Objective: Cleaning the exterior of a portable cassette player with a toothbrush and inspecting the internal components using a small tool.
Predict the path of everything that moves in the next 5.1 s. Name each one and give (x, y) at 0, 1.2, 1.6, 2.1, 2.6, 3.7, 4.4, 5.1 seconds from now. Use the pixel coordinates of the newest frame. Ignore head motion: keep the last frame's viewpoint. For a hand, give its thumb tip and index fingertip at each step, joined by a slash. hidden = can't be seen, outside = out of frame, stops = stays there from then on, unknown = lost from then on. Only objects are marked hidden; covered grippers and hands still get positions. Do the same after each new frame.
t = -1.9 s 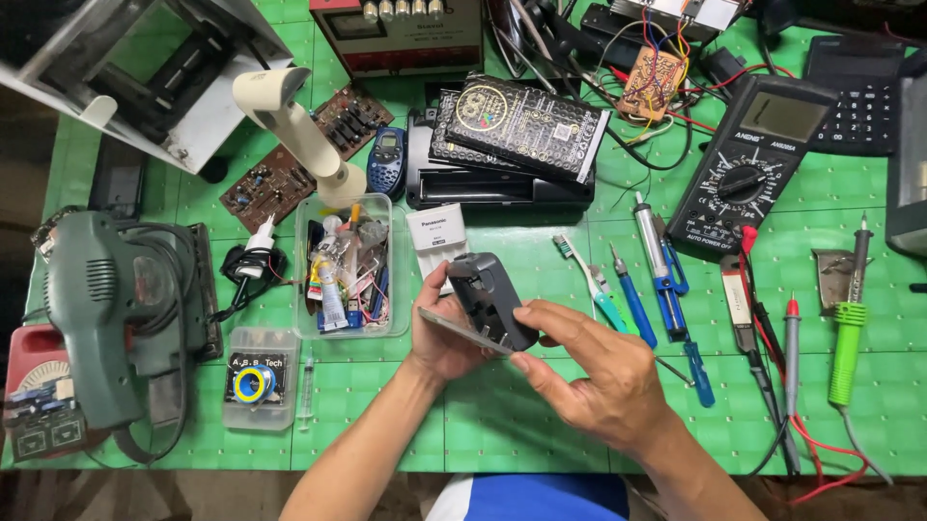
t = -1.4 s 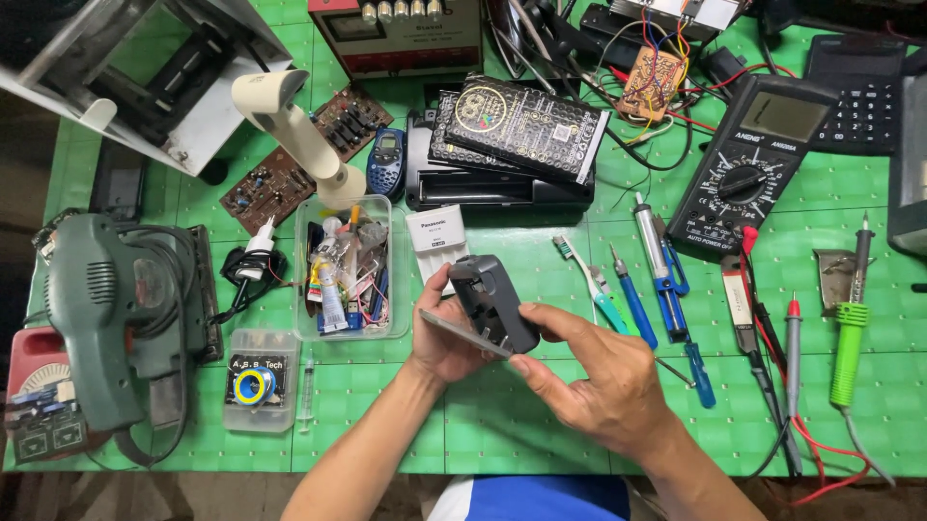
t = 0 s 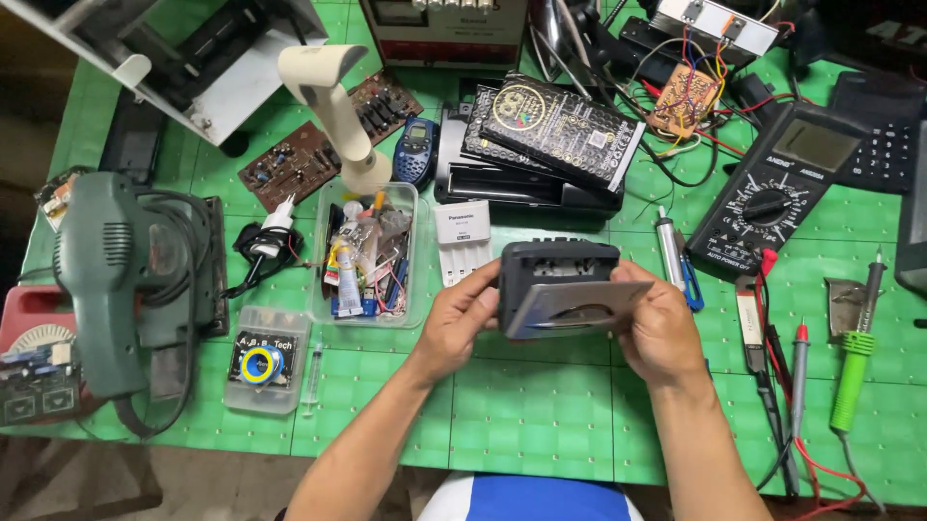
dark gray portable cassette player with silver lid: (562, 289) (585, 327) (586, 322) (580, 321) (594, 311) (611, 306) (610, 304) (622, 311)
left hand: (492, 293)/(511, 255) (565, 343)/(577, 299) (564, 341)/(574, 275) (567, 364)/(571, 276) (585, 372)/(563, 259) (567, 354)/(558, 297) stops
right hand: (623, 283)/(610, 276) (592, 306)/(578, 318) (597, 305)/(578, 317) (587, 310)/(564, 312) (612, 286)/(580, 293) (656, 297)/(629, 276) (655, 296)/(628, 273) (673, 307)/(653, 307)

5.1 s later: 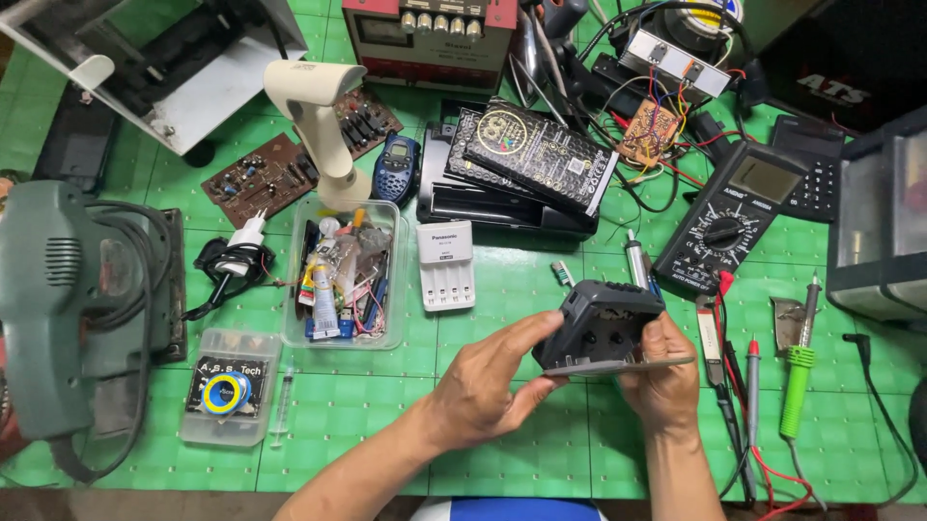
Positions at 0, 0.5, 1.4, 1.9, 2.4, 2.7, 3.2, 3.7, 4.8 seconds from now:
dark gray portable cassette player with silver lid: (605, 330) (607, 330) (574, 332) (576, 337) (563, 340) (563, 342) (564, 346) (576, 355) (558, 357)
left hand: (558, 378)/(550, 323) (560, 377)/(553, 326) (579, 380)/(559, 318) (574, 389)/(552, 322) (561, 383)/(542, 309) (558, 386)/(542, 311) (561, 392)/(544, 320) (579, 413)/(538, 286) (561, 426)/(564, 303)
right hand: (648, 325)/(629, 325) (649, 321)/(625, 301) (595, 309)/(568, 298) (582, 304)/(563, 296) (576, 314)/(550, 305) (571, 318)/(546, 310) (574, 322)/(546, 313) (573, 323)/(551, 335) (560, 312)/(546, 301)

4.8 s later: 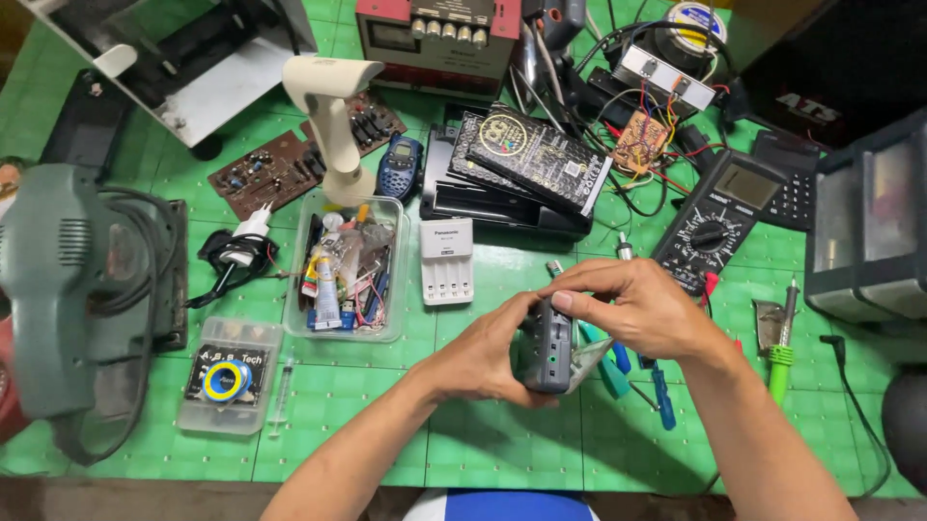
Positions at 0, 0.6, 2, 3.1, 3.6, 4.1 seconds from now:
dark gray portable cassette player with silver lid: (552, 346) (551, 342) (549, 336) stops
left hand: (554, 411)/(558, 295) (552, 403)/(557, 292) (552, 395)/(552, 286) (552, 374)/(540, 278) (544, 372)/(537, 277) (554, 363)/(539, 281)
right hand: (554, 302)/(541, 293) (544, 303)/(532, 291) (554, 290)/(536, 280) (524, 387)/(547, 294) (525, 386)/(546, 304) (523, 389)/(546, 315)

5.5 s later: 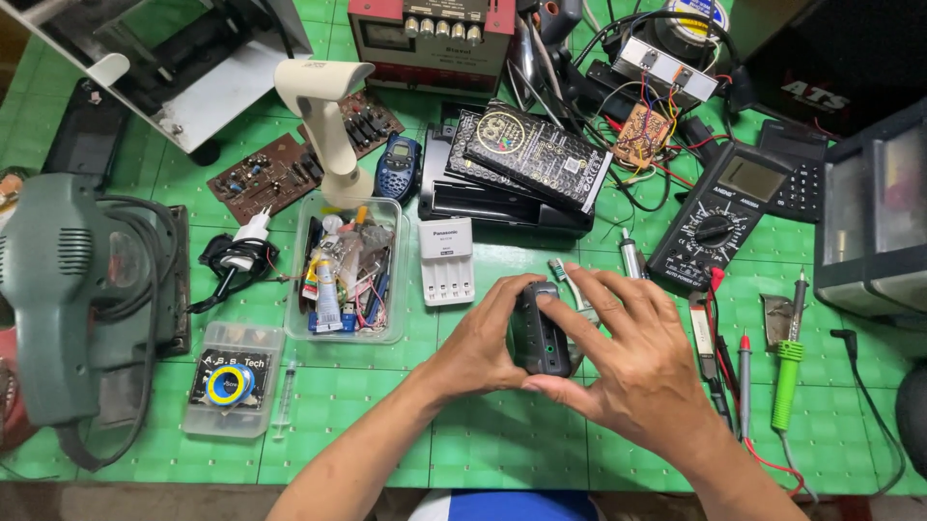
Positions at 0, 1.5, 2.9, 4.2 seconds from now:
right hand: (524, 381)/(544, 302) (519, 390)/(572, 288) (522, 378)/(547, 313) (520, 367)/(542, 306)

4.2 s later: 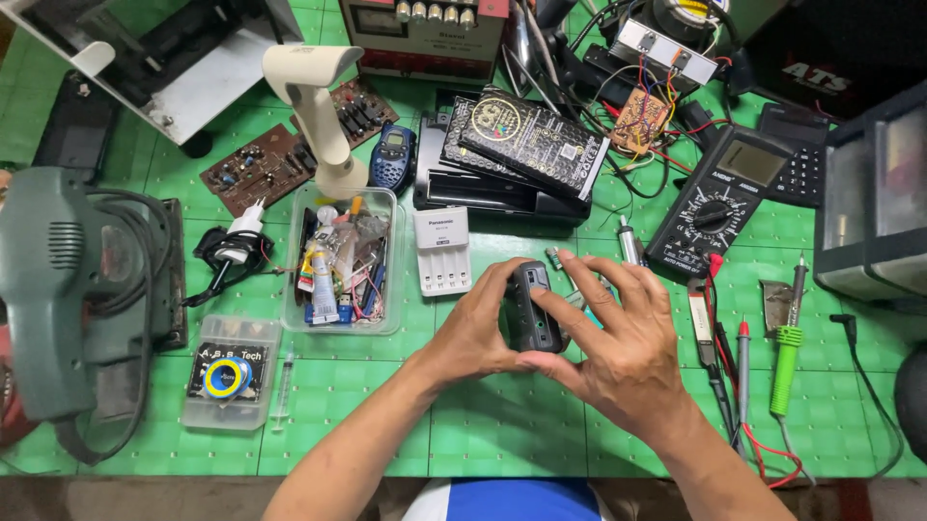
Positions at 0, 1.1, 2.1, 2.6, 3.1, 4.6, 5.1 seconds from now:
right hand: (516, 355)/(537, 293) (517, 362)/(536, 296) (515, 370)/(571, 277) (515, 369)/(568, 278) (513, 369)/(570, 277) (521, 364)/(548, 315) (524, 376)/(592, 265)

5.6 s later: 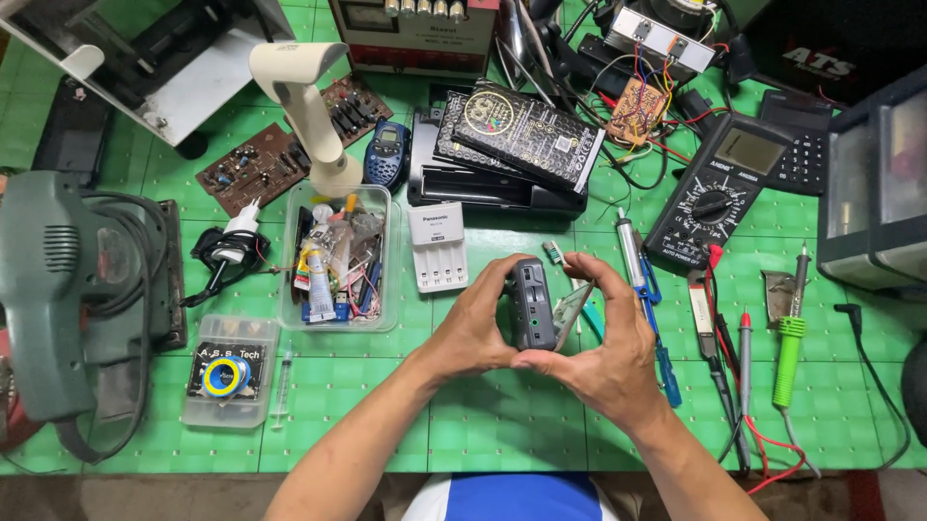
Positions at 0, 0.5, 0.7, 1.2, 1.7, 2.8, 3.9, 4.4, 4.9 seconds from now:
right hand: (518, 367)/(586, 260) (516, 367)/(581, 260) (517, 366)/(580, 260) (518, 368)/(580, 259) (517, 367)/(578, 260) (517, 367)/(578, 261) (517, 357)/(554, 323) (517, 353)/(550, 331) (517, 366)/(579, 305)

